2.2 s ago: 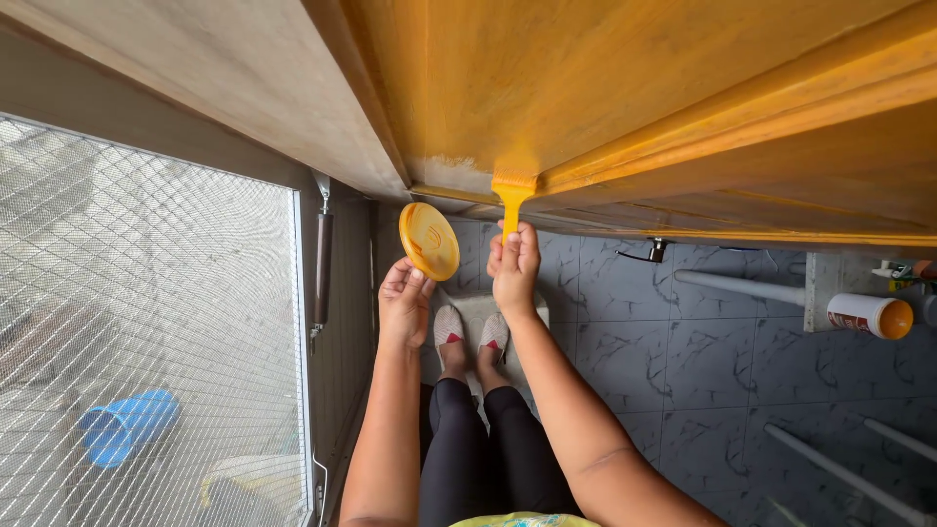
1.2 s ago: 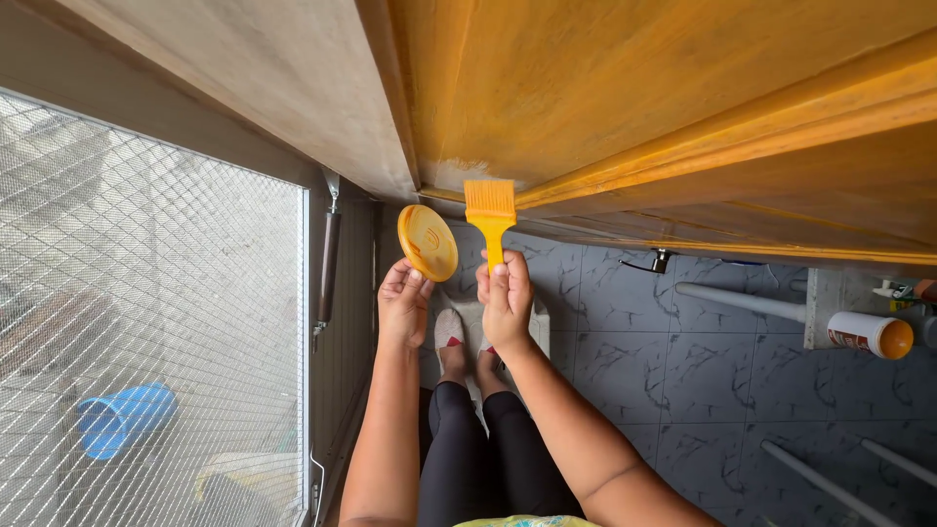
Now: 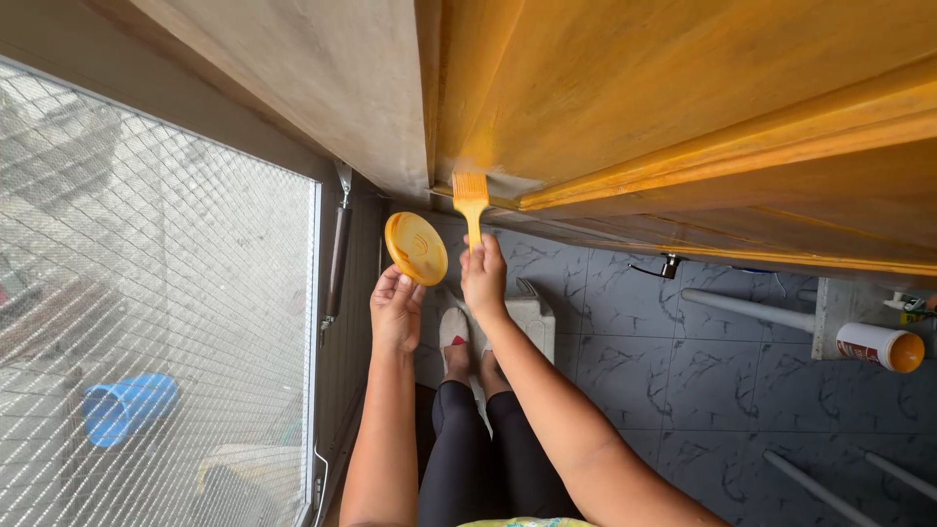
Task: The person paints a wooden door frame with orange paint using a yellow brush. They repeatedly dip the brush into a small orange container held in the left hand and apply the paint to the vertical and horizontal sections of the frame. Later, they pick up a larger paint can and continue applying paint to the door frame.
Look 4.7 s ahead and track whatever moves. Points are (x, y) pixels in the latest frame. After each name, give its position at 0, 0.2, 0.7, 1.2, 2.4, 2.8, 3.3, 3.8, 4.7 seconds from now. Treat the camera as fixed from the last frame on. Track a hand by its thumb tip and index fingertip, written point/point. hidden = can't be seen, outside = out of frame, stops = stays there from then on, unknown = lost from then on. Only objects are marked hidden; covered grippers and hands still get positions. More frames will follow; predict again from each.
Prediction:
yellow paint brush: (471, 205) (492, 230) (524, 220) (543, 204) (523, 202) (486, 211) (477, 191) (470, 188) (444, 180)
right hand: (476, 244)/(466, 240) (500, 270)/(488, 262) (524, 260)/(512, 254) (539, 242)/(526, 237) (521, 250)/(509, 242) (487, 246)/(475, 242) (478, 227)/(468, 224) (474, 233)/(464, 222) (459, 229)/(453, 212)

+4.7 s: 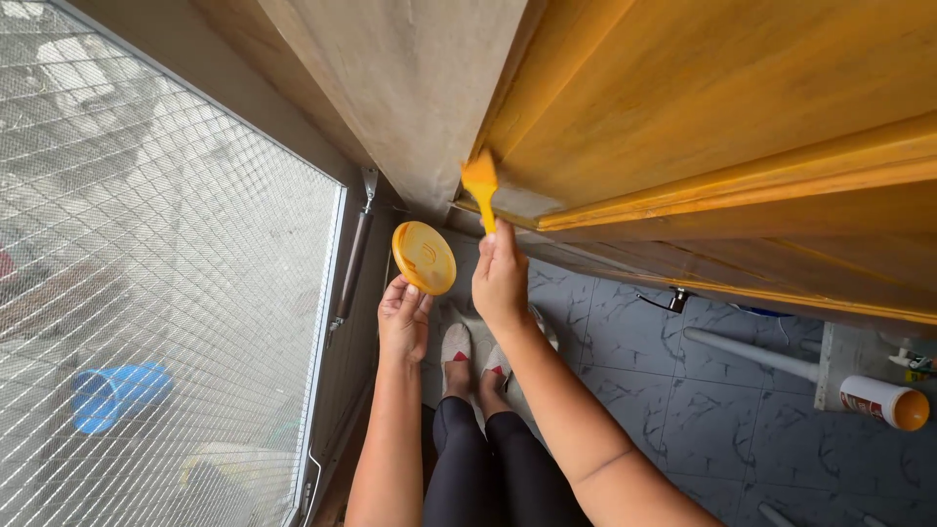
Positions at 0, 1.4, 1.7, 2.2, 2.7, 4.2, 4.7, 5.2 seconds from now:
yellow paint brush: (482, 187) (494, 176) (559, 92) (541, 181) (550, 205) (558, 166) outside (529, 22)
round orange plastic lid: (425, 258) (441, 239) (447, 235) (458, 201) (505, 209) (449, 208) (449, 225) (446, 223)
left hand: (415, 284)/(414, 275) (427, 268)/(427, 258) (431, 265)/(430, 253) (432, 244)/(431, 230) (488, 264)/(491, 250) (449, 244)/(449, 234) (450, 257)/(450, 247) (444, 257)/(445, 247)
right hand: (491, 236)/(487, 218) (517, 226)/(520, 206) (578, 191)/(572, 158) (585, 228)/(575, 204) (587, 233)/(572, 213) (605, 238)/(579, 193) outside (508, 151)/(536, 57)

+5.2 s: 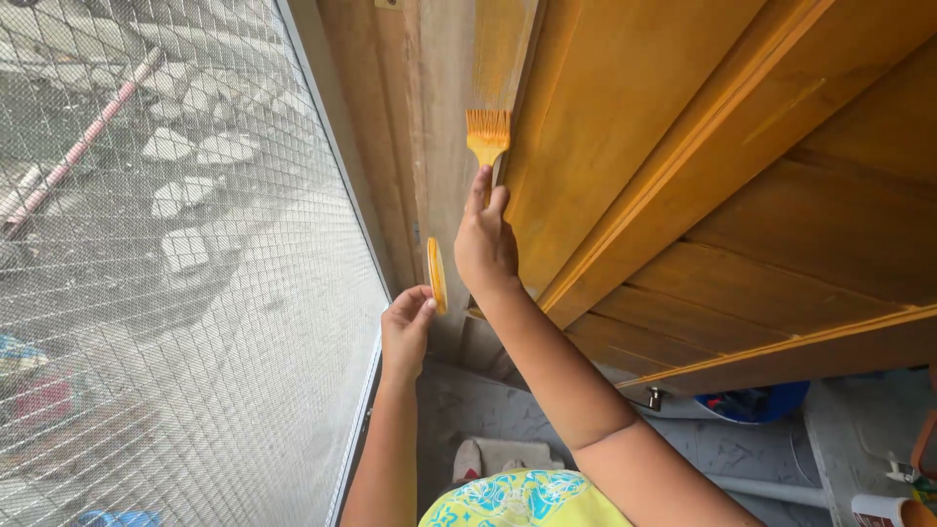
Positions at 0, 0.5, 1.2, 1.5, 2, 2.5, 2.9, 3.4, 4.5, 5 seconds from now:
yellow paint brush: (488, 146) (483, 195) (499, 4) outside (494, 95) (503, 179) (471, 208) (476, 139) (474, 138) (468, 156)
round orange plastic lid: (436, 275) (420, 279) (433, 290) (423, 294) (431, 291) (435, 279) (437, 271) (427, 272) (438, 270) (438, 268)
left hand: (434, 301)/(435, 294) (419, 304)/(419, 296) (429, 317)/(432, 309) (422, 320)/(424, 313) (429, 317)/(431, 309) (433, 306)/(435, 298) (433, 300)/(434, 291) (424, 301)/(424, 291) (433, 297)/(432, 289) (431, 295)/(432, 287)
right hand: (478, 220)/(492, 164) (493, 249)/(495, 208) (509, 91)/(517, 42) (498, 1)/outside (495, 146)/(503, 111) (514, 223)/(506, 196) (468, 203)/(470, 196) (479, 160)/(478, 150) (473, 134)/(477, 129) (458, 157)/(464, 151)

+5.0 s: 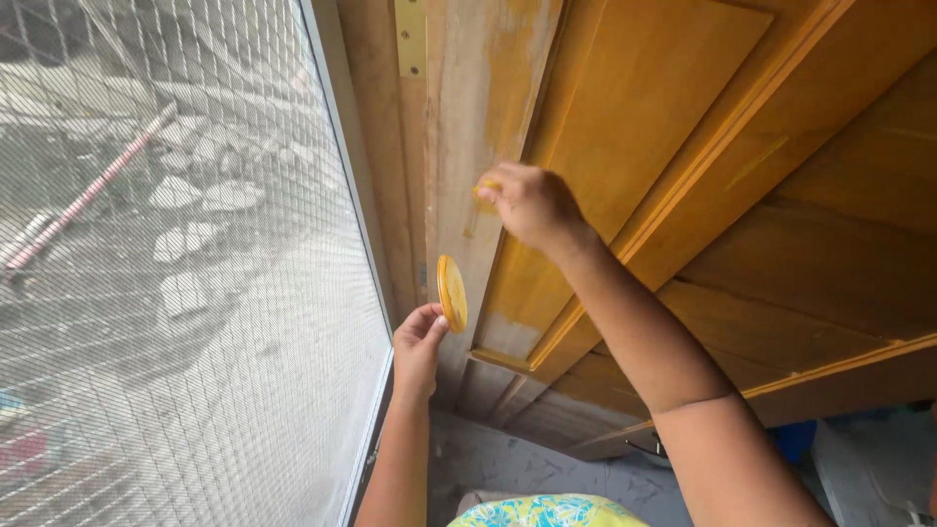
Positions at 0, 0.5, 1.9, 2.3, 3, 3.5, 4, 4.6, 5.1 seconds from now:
yellow paint brush: (486, 189) outside (483, 10) (451, 152) (503, 120) (452, 168) (442, 168) (476, 143) (528, 39)
right hand: (477, 189)/(483, 184) outside outside (442, 145)/(448, 137) (538, 100)/(526, 107) (444, 171)/(458, 170) (436, 178)/(449, 173) (475, 147)/(483, 141) (535, 27)/(549, 27)

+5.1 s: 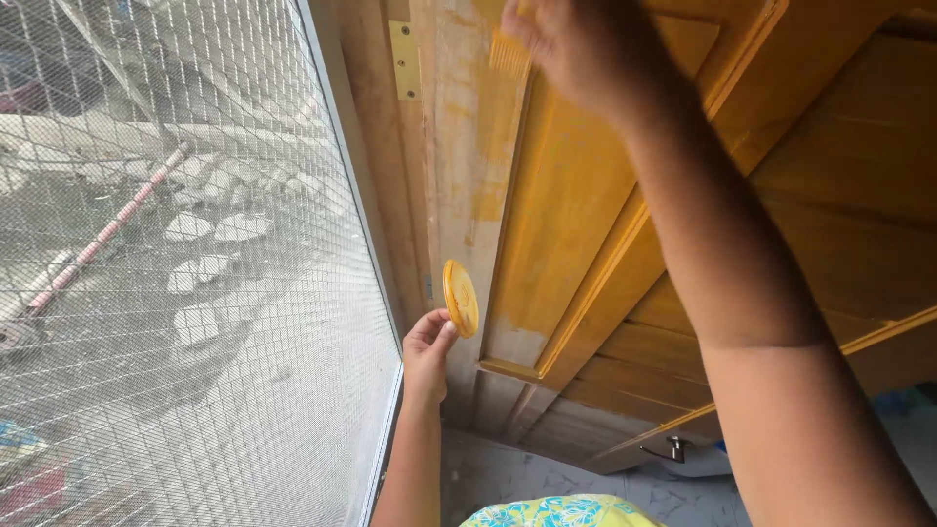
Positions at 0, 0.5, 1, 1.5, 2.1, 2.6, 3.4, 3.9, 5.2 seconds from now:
yellow paint brush: (512, 41) outside outside outside (516, 127) (498, 165) (613, 347) outside outside
round orange plastic lid: (461, 297) (460, 312) (460, 306) (464, 306) (473, 302) (478, 298) (536, 337) (617, 442) outside
left hand: (453, 324)/(453, 314) (452, 335)/(452, 326) (451, 331)/(453, 322) (454, 331)/(457, 323) (461, 327)/(463, 318) (463, 325)/(465, 315) (515, 352)/(519, 346) (587, 432)/(594, 434) outside
right hand: (518, 30)/(533, 28) outside outside (558, 79)/(547, 43) (514, 203)/(506, 177) (498, 239)/(489, 212) (657, 384)/(640, 362) outside outside

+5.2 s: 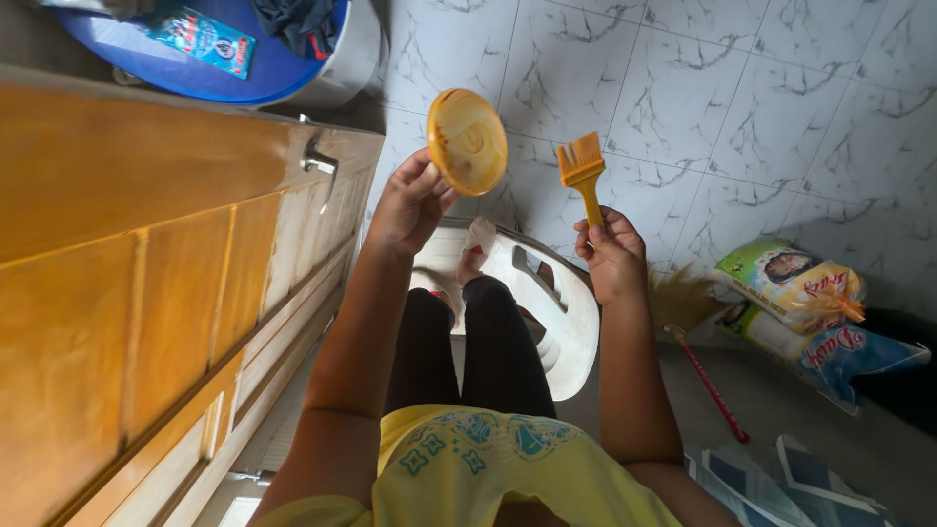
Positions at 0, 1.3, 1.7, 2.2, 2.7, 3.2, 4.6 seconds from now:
yellow paint brush: (586, 179) (637, 132) (596, 113) (631, 101) (605, 84) (660, 109) (755, 67)
round orange plastic lid: (467, 141) hidden (461, 76) (442, 100) (465, 103) (490, 121) (608, 73)
left hand: (432, 165)/(440, 153) outside (440, 90)/(444, 80) (419, 102)/(419, 96) (446, 111)/(450, 104) (462, 144)/(468, 131) (615, 129)/(617, 125)
right hand: (595, 225)/(593, 211) (630, 177)/(630, 163) (606, 159)/(602, 150) (646, 133)/(637, 120) (637, 124)/(628, 111) (701, 135)/(687, 125) (759, 92)/(752, 99)

